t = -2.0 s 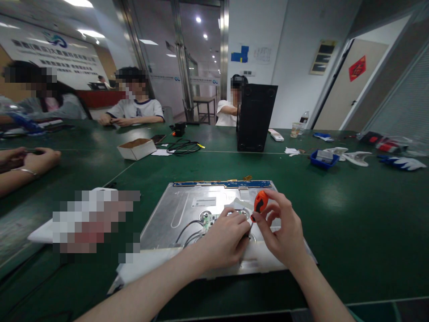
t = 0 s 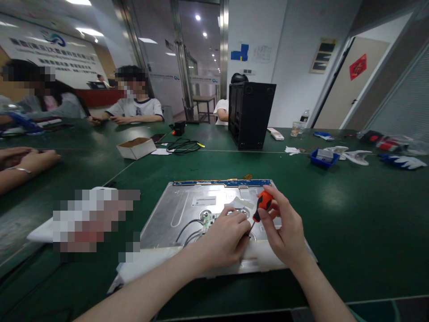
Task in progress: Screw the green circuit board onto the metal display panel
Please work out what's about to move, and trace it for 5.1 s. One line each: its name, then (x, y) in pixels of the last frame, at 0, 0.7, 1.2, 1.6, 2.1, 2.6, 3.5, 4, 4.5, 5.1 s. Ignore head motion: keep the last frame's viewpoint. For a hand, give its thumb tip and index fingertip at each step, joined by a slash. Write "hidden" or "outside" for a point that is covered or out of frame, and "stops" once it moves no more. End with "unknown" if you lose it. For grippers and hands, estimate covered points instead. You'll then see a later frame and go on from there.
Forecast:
right hand: (261, 210)/(262, 189) (261, 212)/(261, 190) (260, 210)/(259, 192) (257, 214)/(265, 198) (259, 213)/(268, 197) (262, 210)/(262, 190) (261, 212)/(264, 191) (262, 211)/(261, 189) (259, 212)/(260, 192) (259, 212)/(262, 193)

